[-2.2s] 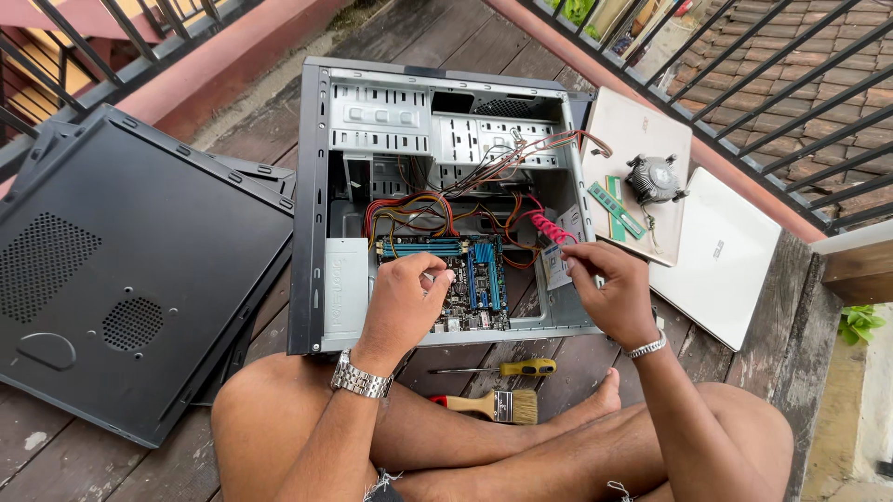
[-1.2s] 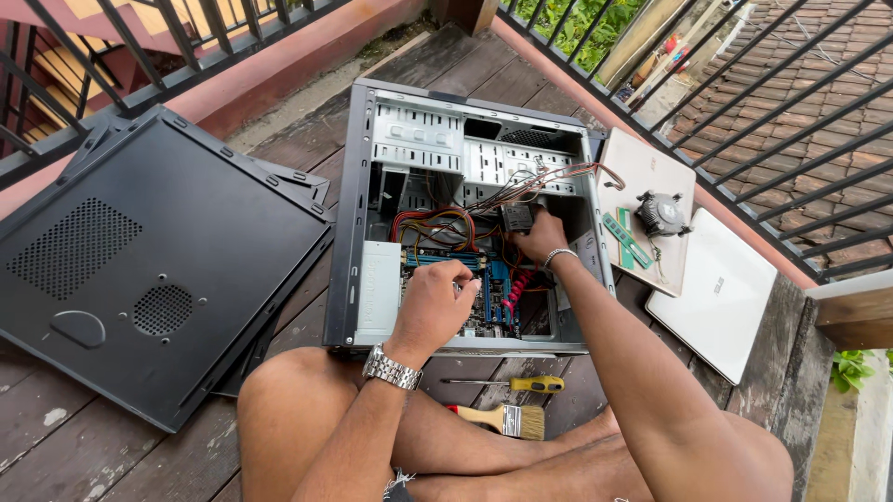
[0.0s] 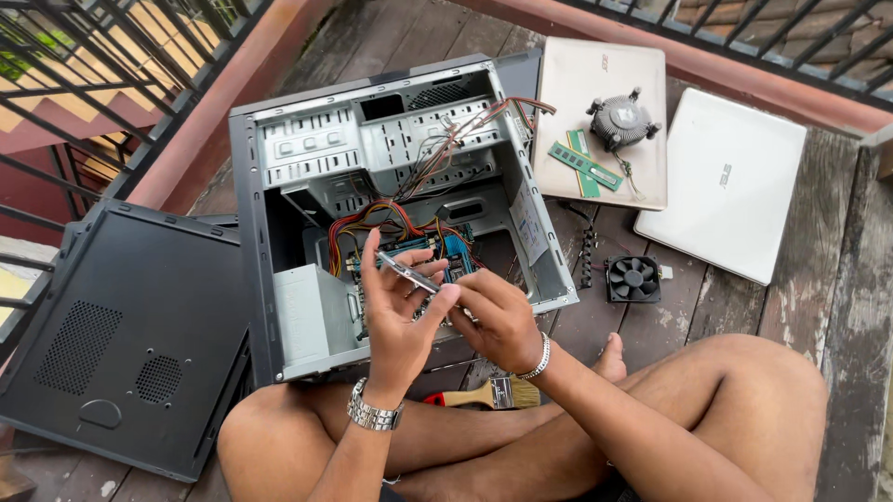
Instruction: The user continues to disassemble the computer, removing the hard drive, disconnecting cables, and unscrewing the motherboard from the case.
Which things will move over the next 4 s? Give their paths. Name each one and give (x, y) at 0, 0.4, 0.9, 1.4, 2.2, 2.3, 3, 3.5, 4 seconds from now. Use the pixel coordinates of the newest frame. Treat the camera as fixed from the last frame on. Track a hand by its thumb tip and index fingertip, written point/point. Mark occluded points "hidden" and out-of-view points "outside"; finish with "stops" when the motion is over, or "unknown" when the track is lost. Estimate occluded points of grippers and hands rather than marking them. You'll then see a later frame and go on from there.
2.5-inch hard drive with teal circuit board: (409, 272) (394, 279) (400, 274) (355, 270) (345, 260) (351, 262) (376, 258) (391, 263) (373, 261)
red coiled SATA cable: hidden hidden hidden (472, 302) (632, 160) (625, 165) (607, 177) stops
red, orange and black drive power cable: (435, 256) (435, 256) (435, 256) (435, 256) (435, 256) (435, 256) (432, 304) (426, 274) (418, 276)
left hand: (454, 293)/(372, 233) (407, 290)/(343, 221) (396, 273)/(352, 231) (342, 264)/(306, 234) (338, 250)/(309, 236) (336, 250)/(313, 236) (363, 251)/(339, 232) (413, 258)/(360, 227) (366, 247)/(357, 237)
right hand: (446, 299)/(443, 295) (441, 304)/(438, 296) (434, 296)/(440, 297) (439, 297)/(441, 296) (678, 169)/(668, 181) (665, 175)/(665, 184) (425, 308)/(426, 271) (418, 300)/(423, 295) (428, 288)/(428, 288)

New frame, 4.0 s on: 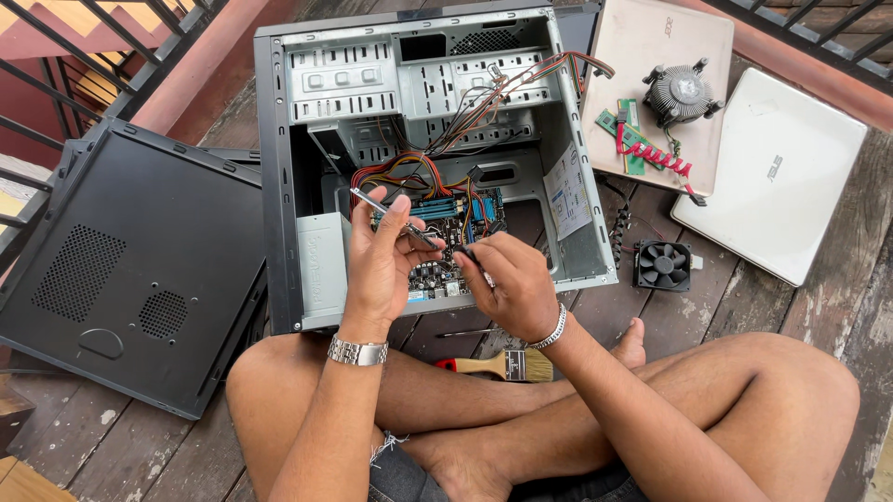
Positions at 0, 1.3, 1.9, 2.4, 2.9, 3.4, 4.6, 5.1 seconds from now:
2.5-inch hard drive with teal circuit board: (395, 219) (409, 228) (433, 277) (467, 262) (449, 266) (433, 273) (443, 297) (452, 303)
red, orange and black drive power cable: (466, 240) (443, 219) stops
left hand: (399, 203)/(385, 191) (380, 199)/(421, 185) (407, 241)/(467, 199) (450, 283)/(438, 209) (431, 271)/(426, 248) (359, 270)/(443, 200) (414, 338)/(476, 243) (459, 362)/(484, 249)
right hand: (462, 254)/(462, 254) (485, 229)/(488, 197) (482, 265)/(477, 229) (491, 289)/(493, 273) (471, 296)/(501, 300) (457, 295)/(452, 289) (469, 312)/(485, 320) (475, 312)/(494, 325)

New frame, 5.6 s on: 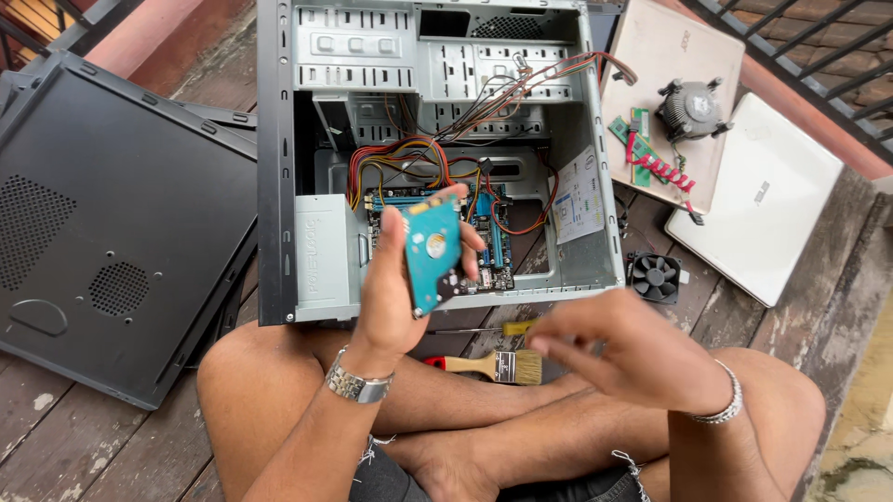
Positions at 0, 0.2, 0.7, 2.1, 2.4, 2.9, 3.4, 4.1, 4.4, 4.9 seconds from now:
2.5-inch hard drive with teal circuit board: (434, 252) (417, 247) (431, 257) (513, 355) (511, 350) (494, 329) (534, 335) (548, 345) (529, 336) (541, 345)
wooden paintbrush with red tip: (488, 365) (488, 365) (482, 381) (768, 479) outside outside (711, 438) (800, 455) (787, 444) (827, 483)
left hand: (389, 212)/(466, 193) (374, 207)/(442, 191) (381, 218)/(444, 187) (496, 307)/(538, 295) (488, 307)/(532, 286) (460, 298)/(505, 265) (509, 349)/(529, 281) (530, 390)/(524, 280) (496, 363)/(489, 263) (498, 370)/(502, 285)
right hand: (534, 348)/(534, 352) (536, 376)/(541, 386) (493, 357)/(493, 360) (629, 415)/(602, 397) (584, 466)/(567, 440) (567, 478)/(583, 469) (584, 402)/(592, 373) (628, 401)/(640, 374) (626, 386)/(622, 367) (680, 393)/(667, 374)

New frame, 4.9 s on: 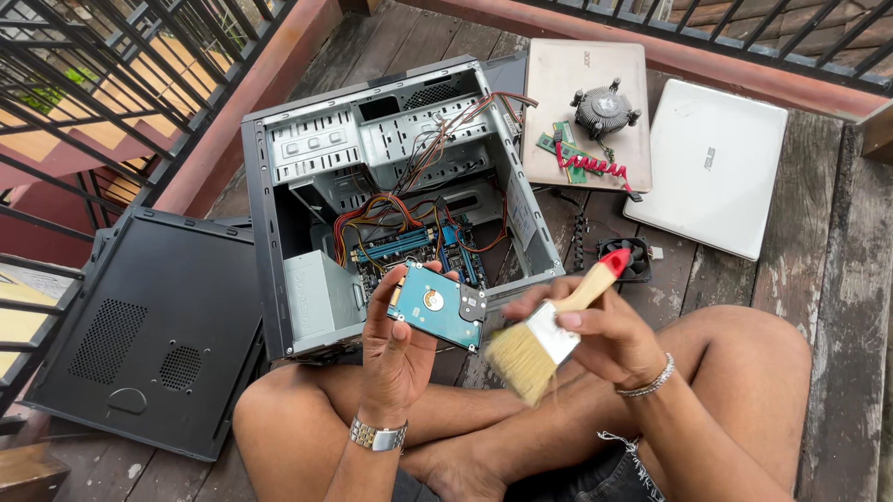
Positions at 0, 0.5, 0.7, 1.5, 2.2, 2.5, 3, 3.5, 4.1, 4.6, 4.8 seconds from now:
2.5-inch hard drive with teal circuit board: (437, 307) (448, 285) (428, 310) (451, 312) (441, 302) (459, 310) (474, 332) (468, 323) (439, 307) (421, 297) (424, 296)
wooden paintbrush with red tip: (561, 321) (533, 319) (504, 381) (501, 389) (525, 359) (544, 340) (559, 314) (549, 333) (546, 319) (563, 311) (551, 316)
left hand: (399, 329)/(400, 271) (416, 298)/(417, 262) (434, 313)/(415, 260) (414, 304)/(451, 267) (429, 343)/(421, 263) (449, 356)/(437, 273) (467, 363)/(458, 286) (462, 363)/(454, 281) (434, 342)/(423, 265) (394, 308)/(388, 255) (403, 303)/(408, 264)
right hand: (562, 321)/(558, 312) (502, 330)/(520, 325) (463, 382)/(468, 379) (472, 398)/(472, 386) (489, 370)/(509, 360) (506, 355)/(524, 343) (521, 319)/(540, 305) (511, 344)/(515, 328) (509, 321)/(521, 308) (531, 315)/(548, 311) (516, 314)/(527, 311)

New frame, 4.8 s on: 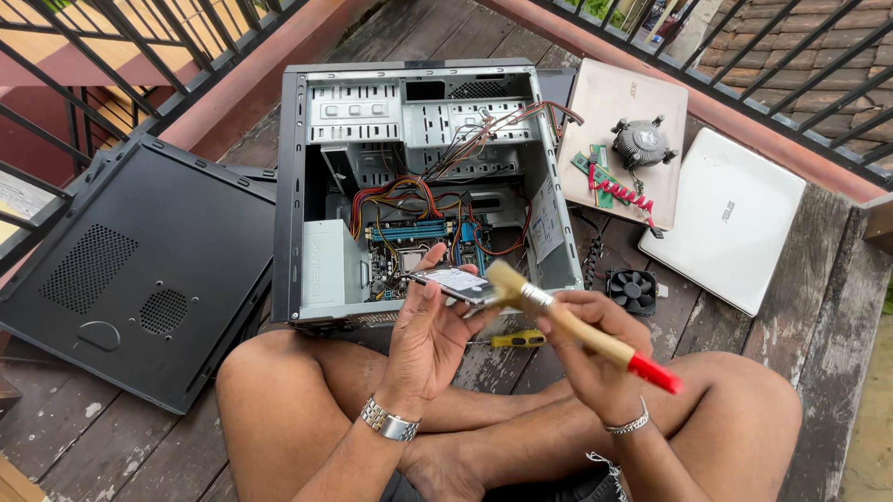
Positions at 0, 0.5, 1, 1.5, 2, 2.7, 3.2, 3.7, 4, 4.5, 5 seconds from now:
2.5-inch hard drive with teal circuit board: (455, 284) (457, 285) (513, 345) (493, 338) (483, 301) (489, 309) (467, 296) (428, 286) (426, 286) (473, 306) (635, 149)
wooden paintbrush with red tip: (580, 329) (569, 363) (603, 333) (646, 309) (539, 371) (539, 360) (547, 341) (535, 350) (488, 359) (448, 352) (448, 352)
left hand: (435, 286)/(442, 249) (434, 290)/(440, 244) (489, 352)/(528, 324) (490, 340)/(506, 282) (445, 292)/(458, 263) (430, 293)/(484, 269) (402, 280)/(454, 250) (353, 269)/(410, 232) (353, 270)/(409, 234) (408, 273)/(467, 259) (478, 298)/(481, 279)
right hand: (544, 320)/(557, 320) (530, 356)/(549, 346) (565, 343)/(575, 329) (614, 308)/(630, 307) (494, 365)/(510, 361) (509, 348)/(514, 350) (517, 329)/(528, 332) (517, 355)/(524, 353) (501, 372)/(501, 361) (497, 332)/(492, 340) (639, 182)/(637, 191)

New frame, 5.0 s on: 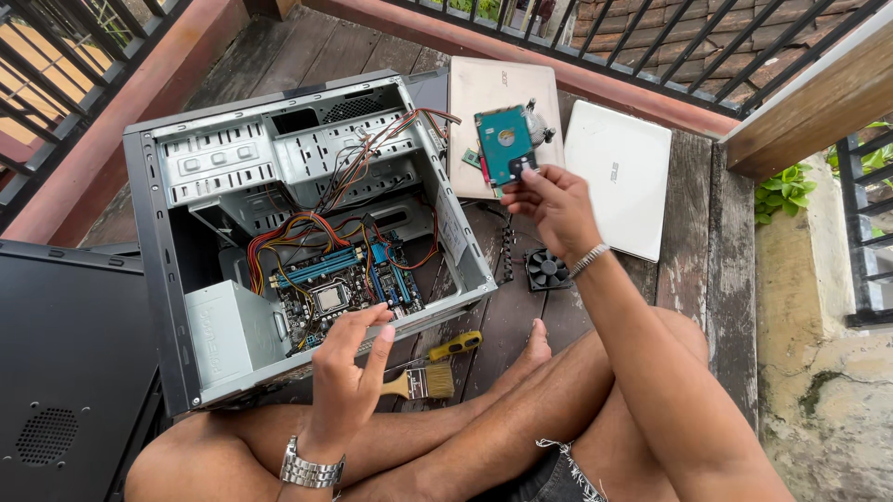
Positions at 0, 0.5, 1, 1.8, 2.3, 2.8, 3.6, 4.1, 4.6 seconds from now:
2.5-inch hard drive with teal circuit board: (507, 145) (469, 175) (470, 165) stops
red, orange and black drive power cable: (416, 264) (416, 264) (416, 264) (416, 264) (347, 224) (264, 202) stops
yellow and black CPU power cable: (290, 282) (290, 282) (290, 282) (290, 282) (290, 282) (293, 285) (219, 252) (281, 253) (219, 256)
left hand: (388, 330)/(388, 310) (406, 322)/(402, 309) (443, 361)/(437, 342) (491, 379)/(475, 381) (493, 381)/(484, 379) (491, 380)/(480, 377) (491, 382)/(479, 378) (488, 379)/(478, 376) (496, 372)/(477, 370)
right hand: (522, 174)/(523, 182) (480, 187)/(480, 198) (482, 197)/(490, 199) (396, 286)/(370, 300) (409, 251)/(415, 263) (319, 301)/(319, 301) (304, 245)/(290, 253) (314, 261)/(325, 245) (278, 234)/(243, 229)

